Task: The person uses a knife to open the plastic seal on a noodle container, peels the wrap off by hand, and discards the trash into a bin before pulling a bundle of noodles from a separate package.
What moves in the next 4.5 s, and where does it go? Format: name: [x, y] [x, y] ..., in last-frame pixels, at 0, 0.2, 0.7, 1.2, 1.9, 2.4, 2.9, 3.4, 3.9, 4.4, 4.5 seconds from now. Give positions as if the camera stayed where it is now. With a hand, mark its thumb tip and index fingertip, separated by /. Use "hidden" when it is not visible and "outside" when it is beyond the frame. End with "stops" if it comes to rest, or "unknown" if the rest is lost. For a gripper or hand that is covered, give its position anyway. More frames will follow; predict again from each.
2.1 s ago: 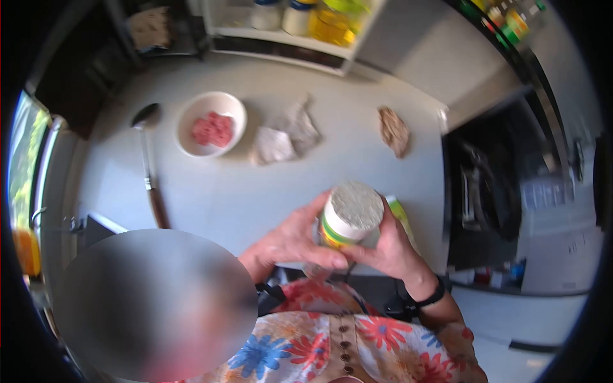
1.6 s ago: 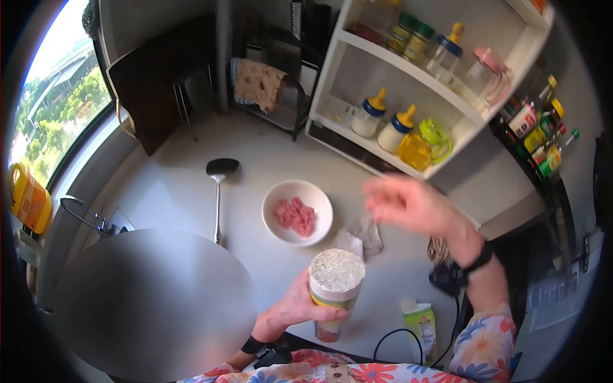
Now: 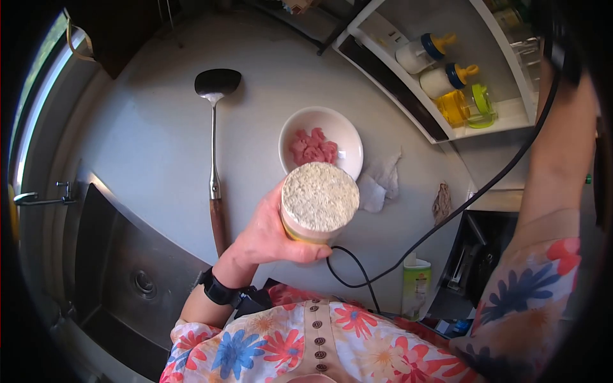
cylindrical noodle pack with green label: [317, 209] [339, 221] [411, 265] [417, 268] [416, 259] [414, 270] [424, 280] [422, 272] [384, 257] [361, 235] [358, 233]
steel cleaver: hidden hidden [486, 226] [475, 234] [487, 234] [482, 247] [482, 253] [497, 244] [484, 24] outside outside
left hand: [327, 257]/[325, 176] [349, 267]/[344, 189] [413, 293]/[413, 240] [420, 293]/[420, 242] [424, 284]/[417, 233] [416, 289]/[418, 244] [426, 290]/[432, 257] [423, 288]/[424, 251] [390, 288]/[381, 225] [365, 275]/[363, 204] [360, 272]/[361, 203]

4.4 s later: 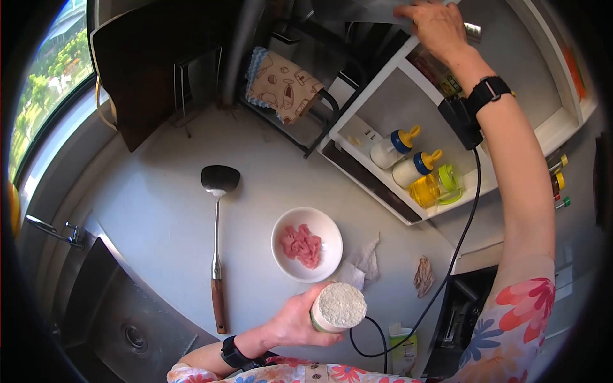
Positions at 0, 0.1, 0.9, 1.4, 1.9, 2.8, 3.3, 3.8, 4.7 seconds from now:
cylindrical noodle pack with green label: [337, 309] [335, 308] [326, 299] [320, 295] [345, 319] [382, 350] [386, 346] [388, 343] [390, 338]
steel cleaver: [369, 11] [363, 12] [364, 21] [319, 23] hidden hidden hidden hidden hidden
left hand: [342, 338]/[339, 286] [337, 336]/[337, 285] [327, 329]/[331, 278] [319, 323]/[323, 274] [348, 346]/[350, 296] [381, 359]/[391, 331] [384, 355]/[395, 328] unknown
right hand: [414, 24]/[406, 17] [413, 24]/[405, 15] [411, 20]/[400, 13] [340, 34]/[341, 36] [367, 307]/[370, 303] [409, 346]/[415, 340] [412, 340]/[417, 336] [411, 345]/[415, 336] [419, 330]/[422, 333]

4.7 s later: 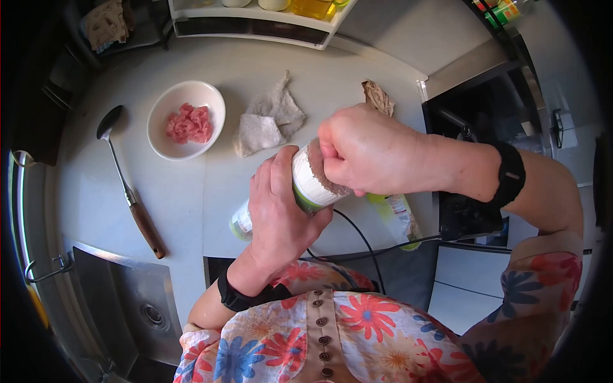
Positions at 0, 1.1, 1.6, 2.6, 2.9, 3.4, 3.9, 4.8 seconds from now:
cylindrical noodle pack with green label: [302, 190] [298, 191] [296, 190] [282, 189] [278, 191] [262, 182] [234, 182] [229, 176]
left hand: [319, 202]/[295, 149] [316, 205]/[289, 155] [315, 205]/[287, 153] [301, 216]/[279, 152] [297, 223]/[278, 154] [278, 219]/[262, 148] [252, 220]/[246, 150] [245, 212]/[242, 144]
right hand: [335, 163]/[345, 167] [332, 175]/[337, 175] [341, 170]/[337, 169] [318, 170]/[322, 162] [314, 173]/[320, 163] [297, 160]/[303, 150] [268, 157]/[256, 149] [238, 146]/[242, 136]

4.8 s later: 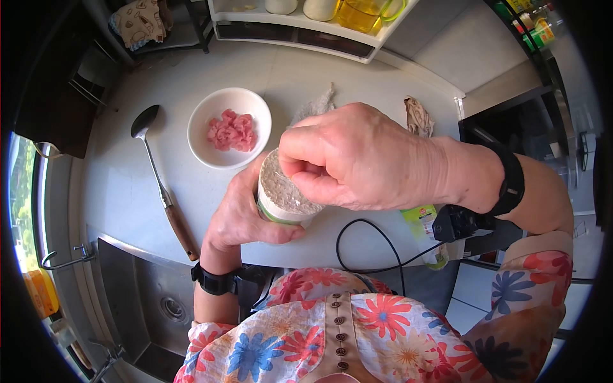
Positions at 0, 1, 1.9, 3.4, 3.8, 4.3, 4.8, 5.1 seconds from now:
cylindrical noodle pack with green label: [283, 198] [294, 194] [273, 188] [277, 194] [269, 193] [271, 188] [266, 199] [261, 196]
clear plastic wrap: hidden hidden [322, 166] [311, 182] [306, 173] [271, 219] [274, 232] [278, 234]
left hand: [298, 235]/[297, 166] [319, 220]/[304, 159] [292, 208]/[278, 145] [291, 216]/[280, 151] [282, 225]/[273, 147] [251, 205]/[264, 144] [244, 212]/[257, 145] [270, 210]/[257, 149]
right hand: [302, 178]/[308, 168] [301, 182]/[300, 177] [360, 163]/[353, 159] [322, 171]/[316, 152] [329, 170]/[324, 167] [278, 214]/[271, 241] [289, 240]/[294, 254] [294, 244]/[300, 257]

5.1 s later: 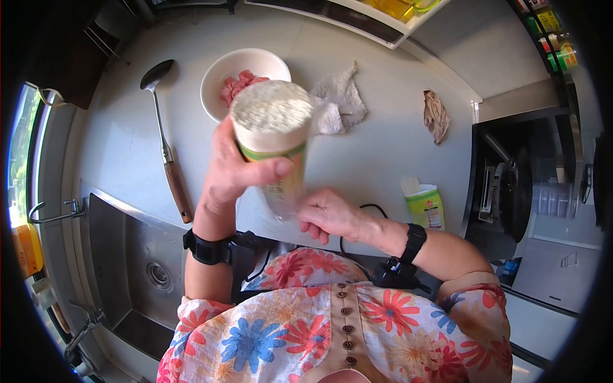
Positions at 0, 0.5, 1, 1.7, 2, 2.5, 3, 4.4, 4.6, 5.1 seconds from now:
cylindrical noodle pack with green label: [276, 151] [185, 150] [199, 155] [202, 160] [218, 163] [235, 189] [266, 182] [372, 186] [383, 190] [369, 173]
clear plastic wrap: [285, 199] [130, 70] [125, 90] [116, 82] [230, 153] [257, 190] [338, 129] [270, 144] [273, 145] [295, 195]
left hand: [287, 165]/[278, 103] [106, 141]/[135, 88] [108, 156]/[130, 111] [105, 159]/[128, 107] [113, 160]/[148, 102] [141, 141]/[203, 98] [181, 160]/[248, 100] [258, 141]/[268, 135] [259, 165]/[263, 142] [282, 216]/[274, 204]
right hand: [298, 215]/[303, 230] [381, 225]/[384, 236] [423, 155]/[428, 163] [479, 126]/[476, 83] [323, 216]/[311, 180] [355, 237]/[321, 231] [382, 116]/[366, 111] [390, 214]/[356, 189] [398, 218]/[371, 192] [370, 176]/[363, 175]

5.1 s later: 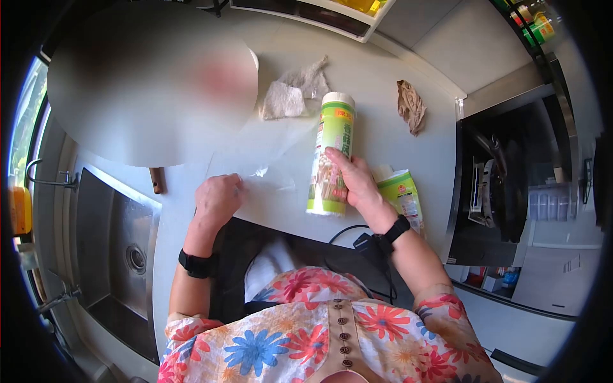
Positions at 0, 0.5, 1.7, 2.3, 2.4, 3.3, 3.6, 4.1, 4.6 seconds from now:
clear plastic wrap: [257, 172] [217, 216] [305, 269] [318, 320] [317, 316] [233, 363] [256, 360] [276, 370] [264, 373]
left hand: [243, 192]/[237, 181] [204, 222]/[204, 217] [281, 262]/[315, 259] [313, 313]/[310, 306] [312, 323]/[313, 321] [241, 367]/[236, 364] [239, 364]/[233, 360] outside outside
right hand: [328, 151]/[326, 155] [325, 158]/[331, 164] [306, 265]/[295, 257] [325, 326]/[321, 327] [311, 318]/[309, 318] [228, 373]/[222, 359] [249, 360]/[249, 356] [269, 370]/[269, 365] [256, 374]/[258, 368]

